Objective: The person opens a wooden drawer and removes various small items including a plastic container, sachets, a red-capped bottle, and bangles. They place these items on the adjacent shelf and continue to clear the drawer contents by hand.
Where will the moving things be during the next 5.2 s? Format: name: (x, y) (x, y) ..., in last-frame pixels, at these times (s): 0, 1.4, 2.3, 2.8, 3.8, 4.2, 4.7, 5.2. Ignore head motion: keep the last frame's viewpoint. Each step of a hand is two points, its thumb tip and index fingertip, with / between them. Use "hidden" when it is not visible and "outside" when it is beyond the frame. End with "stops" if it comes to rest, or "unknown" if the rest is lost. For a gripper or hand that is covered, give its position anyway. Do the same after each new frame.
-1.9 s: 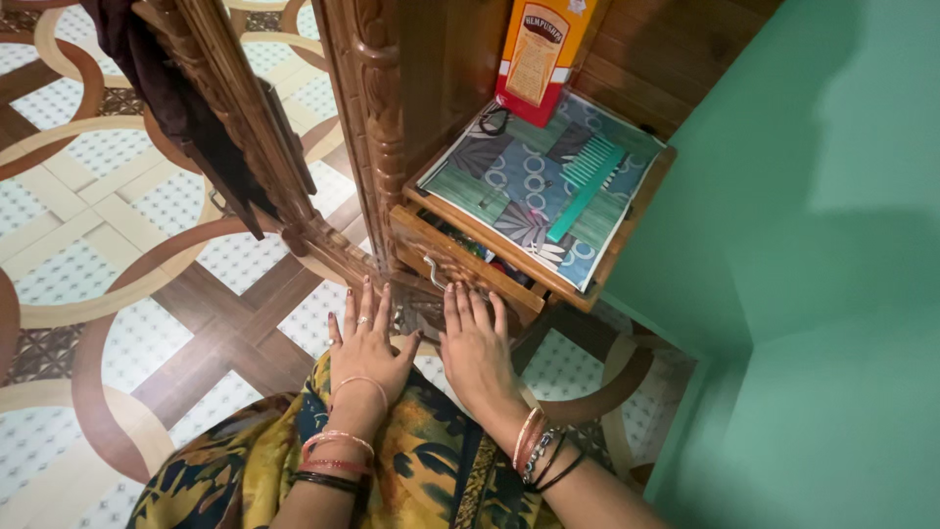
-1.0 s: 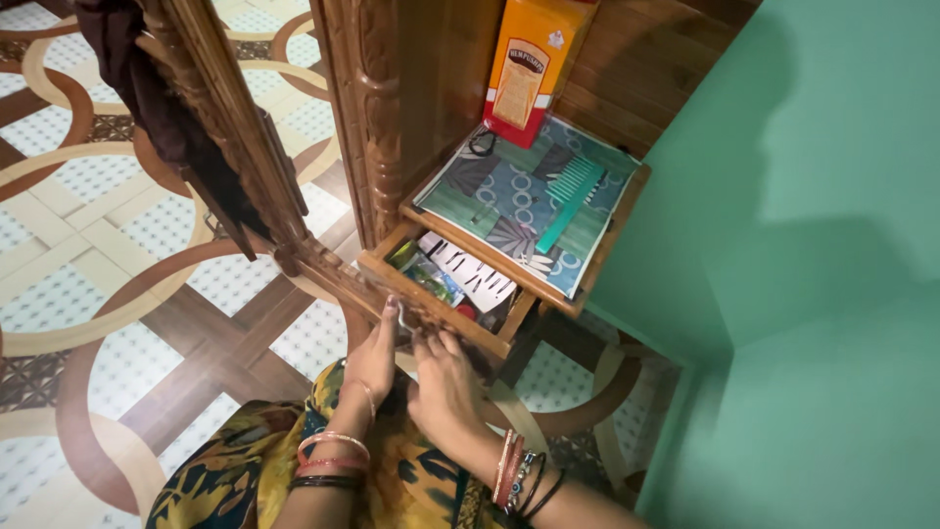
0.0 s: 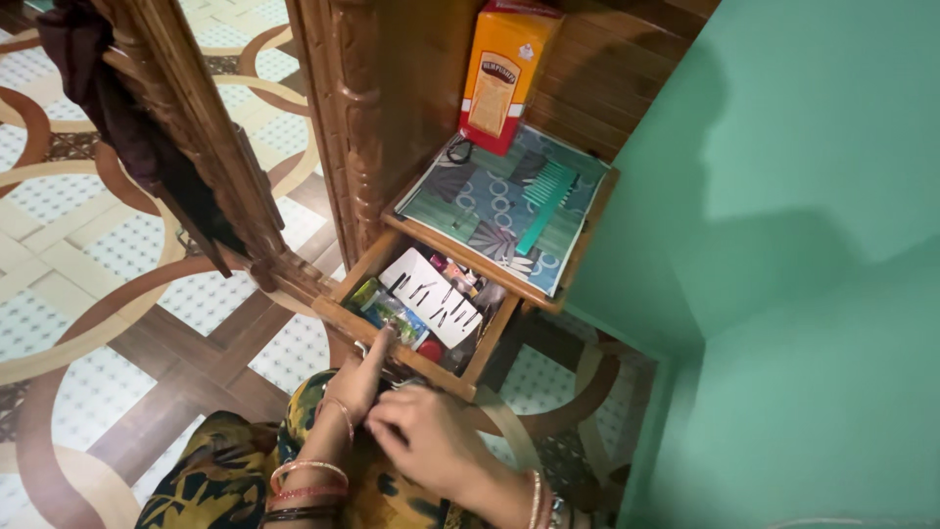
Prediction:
wooden drawer: (423, 306) (427, 316) (414, 340) (406, 346) (388, 362) (320, 406) outside outside
left hand: (389, 327)/(375, 340) (384, 352)/(378, 361) (347, 388)/(339, 392) (342, 385)/(335, 396) (303, 381)/(288, 416) (159, 476)/(174, 504) outside outside
right hand: (369, 427)/(373, 422) (411, 388)/(392, 345) (389, 440)/(367, 390) (476, 353)/(502, 327) (462, 359)/(449, 357) (383, 411)/(380, 398) (431, 374)/(432, 337) (339, 417)/(322, 386)

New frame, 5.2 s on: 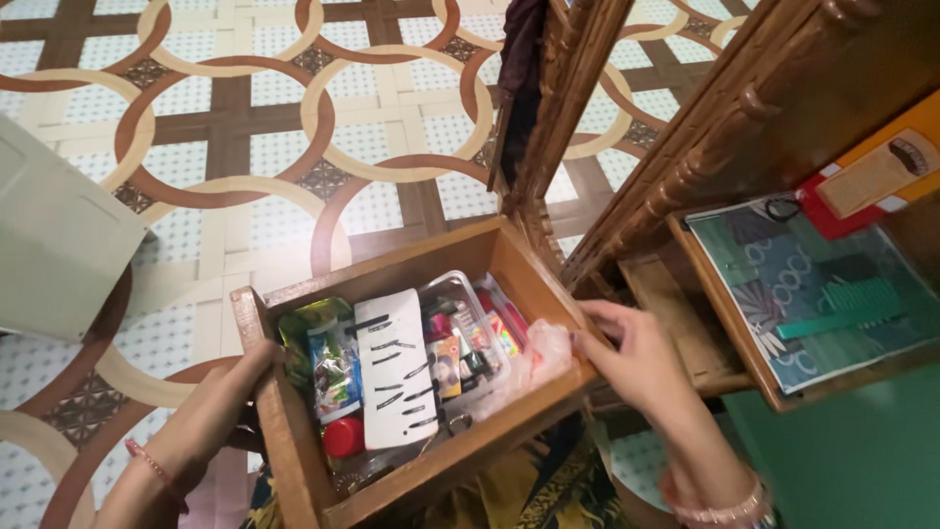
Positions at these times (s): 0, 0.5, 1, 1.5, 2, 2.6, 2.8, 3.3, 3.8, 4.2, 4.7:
wooden drawer: (411, 370) (481, 390) (464, 375) (484, 374) stops
white card of hairpins: (395, 369) (395, 369) (395, 369) (395, 369) (395, 369) (395, 369) (440, 382) (756, 243) (911, 299) (879, 259) (902, 301)
teal comb: (843, 309) (843, 309) (843, 309) (843, 309) (843, 309) (843, 309) (843, 309) (843, 309) (843, 309) (772, 265) (770, 246)
left hand: (269, 344)/(292, 392) (315, 324)/(343, 323) (301, 332)/(330, 354) (319, 309)/(297, 284) (359, 339)/(359, 307) (349, 336)/(338, 273) (343, 333)/(351, 283) (338, 341)/(359, 271) (335, 338)/(362, 276) (343, 337)/(348, 270) (345, 327)/(350, 272)
right hand: (574, 338)/(570, 309) (637, 436)/(662, 397) (523, 375)/(543, 341) (529, 364)/(531, 322) (534, 347)/(530, 302) (516, 359)/(470, 322) (491, 393)/(460, 385) (777, 285)/(782, 266) (888, 319)/(880, 312) (810, 278)/(822, 270) (860, 329)/(858, 323)

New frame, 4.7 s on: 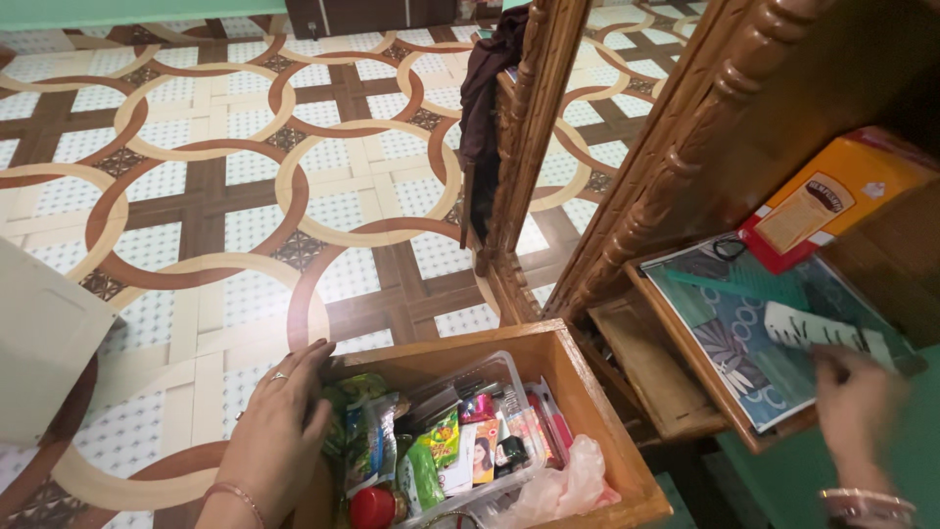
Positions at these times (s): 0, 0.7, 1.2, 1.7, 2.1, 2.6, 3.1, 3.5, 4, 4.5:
white card of hairpins: (825, 336) (806, 342) stops
orange and red box: (828, 200) (828, 200) (844, 205) (843, 199) (827, 212) (815, 218) (813, 213) (811, 220) stops
right hand: (822, 361)/(819, 354) (819, 258)/(834, 255) (839, 193)/(844, 186) (838, 186)/(850, 176) (816, 213)/(830, 211) (820, 216)/(826, 221) (815, 210)/(824, 209) (719, 224)/(778, 194) (434, 437)/(393, 428) (385, 463)/(356, 467)

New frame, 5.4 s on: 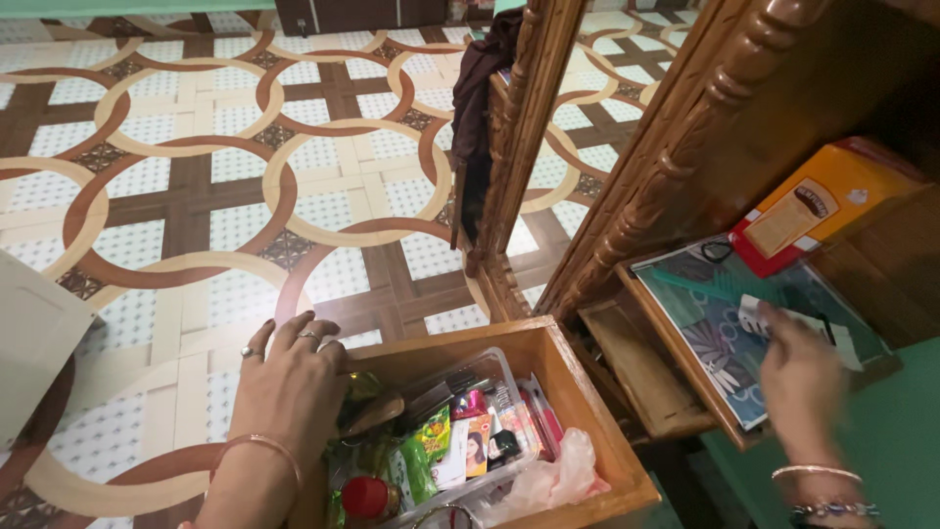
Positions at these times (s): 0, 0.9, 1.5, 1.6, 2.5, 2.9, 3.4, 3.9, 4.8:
blue and clear packet: (801, 326) (780, 325) stops
shiny green-gold sachet: (357, 388) (420, 363) (726, 318) (768, 315) (732, 313) stops
brown keychain with keys: (373, 416) (404, 399) (425, 388) (422, 387) (481, 338) (665, 275) (706, 325) stops
small red-capped bottle: (364, 498) (364, 498) (364, 498) (364, 498) (364, 498) (364, 498) (374, 481) (381, 455) (750, 367)
left hand: (343, 369)/(343, 359) (385, 368)/(394, 341) (435, 452)/(455, 421) (419, 469)/(442, 423) (470, 408)/(491, 364) (448, 442)/(455, 376) (375, 502)/(381, 455) (388, 482)/(378, 405) (378, 419)/(372, 370)
right hand: (769, 340)/(757, 309) (507, 392)/(513, 309) (758, 327)/(739, 304) (786, 321)/(773, 300) (534, 399)/(524, 325) (666, 312)/(648, 289) (714, 353)/(727, 314) (597, 352)/(598, 315) (724, 378)/(751, 358)

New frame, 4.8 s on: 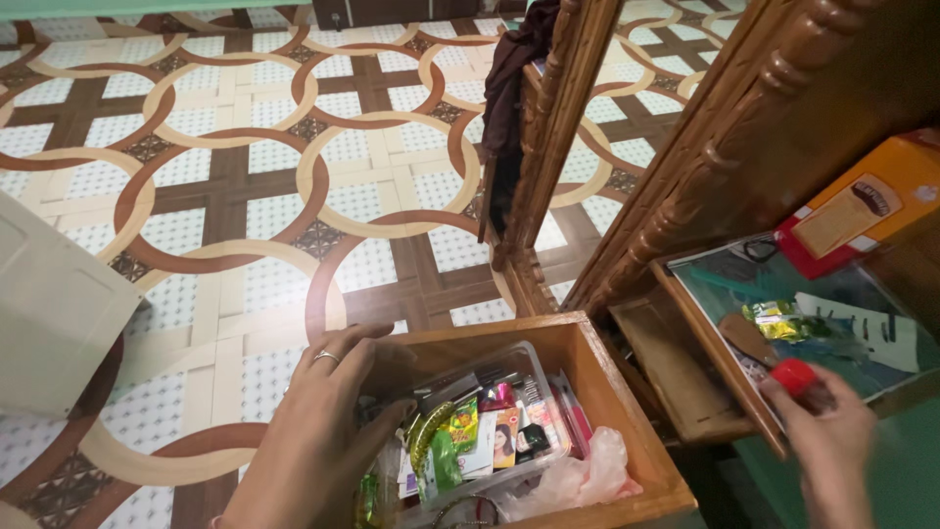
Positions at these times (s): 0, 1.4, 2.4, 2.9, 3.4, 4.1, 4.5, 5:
dark cosmetic tube: (452, 389) hidden (788, 294) (782, 285) (791, 296) stops
green and yellow sachet: (461, 423) (461, 423) (461, 423) (461, 423) (461, 423) (447, 434) (512, 375) hidden
left hand: (405, 412)/(401, 362) (404, 462)/(418, 389) (402, 473)/(414, 398) (398, 468)/(409, 400) stops
right hand: (765, 389)/(796, 369) (474, 400)/(447, 393) (808, 334)/(822, 320) (763, 297)/(775, 272) (506, 376)/(493, 327) (473, 431)/(461, 433) (536, 375)/(501, 368) (822, 302)/(825, 280)

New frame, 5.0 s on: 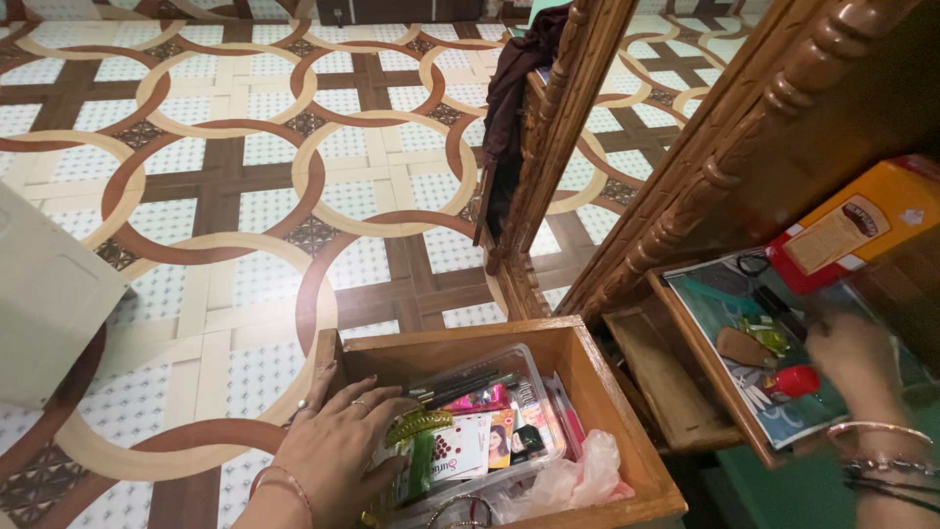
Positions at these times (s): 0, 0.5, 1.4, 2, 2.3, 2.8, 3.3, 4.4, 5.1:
green and yellow sachet: hidden hidden hidden hidden hidden (803, 280) (637, 311) (484, 389) (502, 413)
green and white sachet: (417, 461) (417, 461) (444, 409) (478, 371) (477, 354) (475, 370) (466, 355) (458, 370) (498, 374)
left hand: (402, 462)/(411, 398) (383, 444)/(409, 390) (436, 390)/(446, 379) (451, 369)/(466, 351) (444, 346)/(460, 338) (451, 364)/(459, 336) (440, 354)/(431, 335) (468, 401)/(474, 368) (478, 400)/(489, 390)
right hand: (811, 317)/(814, 296) (545, 376)/(511, 352) (467, 392)/(465, 372) (643, 314)/(626, 305) (779, 293)/(800, 288) (820, 282)/(831, 290) (655, 329)/(638, 314) (517, 386)/(513, 376) (537, 393)/(537, 362)

